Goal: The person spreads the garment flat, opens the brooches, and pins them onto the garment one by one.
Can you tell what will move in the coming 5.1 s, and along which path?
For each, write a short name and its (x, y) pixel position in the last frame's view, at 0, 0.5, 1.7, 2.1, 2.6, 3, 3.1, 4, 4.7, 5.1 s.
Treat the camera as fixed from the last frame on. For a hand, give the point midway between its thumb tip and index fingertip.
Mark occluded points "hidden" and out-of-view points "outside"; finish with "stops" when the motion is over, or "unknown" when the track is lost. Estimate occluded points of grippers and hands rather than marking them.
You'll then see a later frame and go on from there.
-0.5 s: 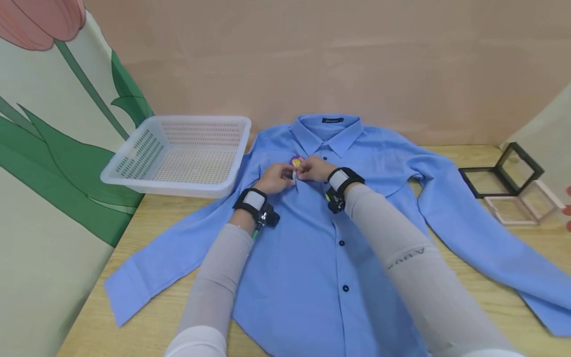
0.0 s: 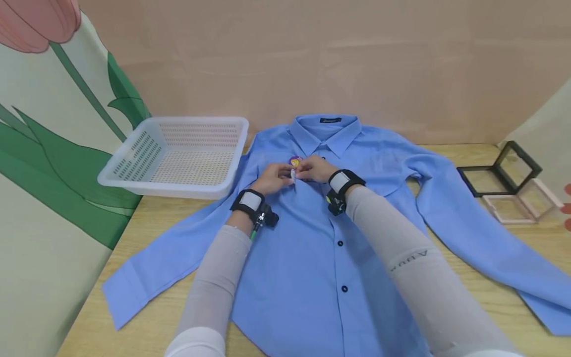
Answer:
small gray and yellow brooch: (293, 174) (294, 174) (295, 175) (296, 175) (296, 175) (295, 176) (295, 176) (302, 183) stops
blue button-up shirt: (331, 234) (331, 234) (332, 235) (331, 236) (332, 235) (332, 236) (332, 236) (333, 234) (340, 240) (343, 240)
left hand: (308, 173) (310, 174) (312, 176) (312, 176) (312, 176) (313, 177) (313, 177) (308, 181) (302, 191) (299, 185)
right hand: (312, 176) (312, 177) (314, 179) (314, 179) (314, 179) (321, 173) (325, 170) (358, 174) (362, 179) (370, 176)

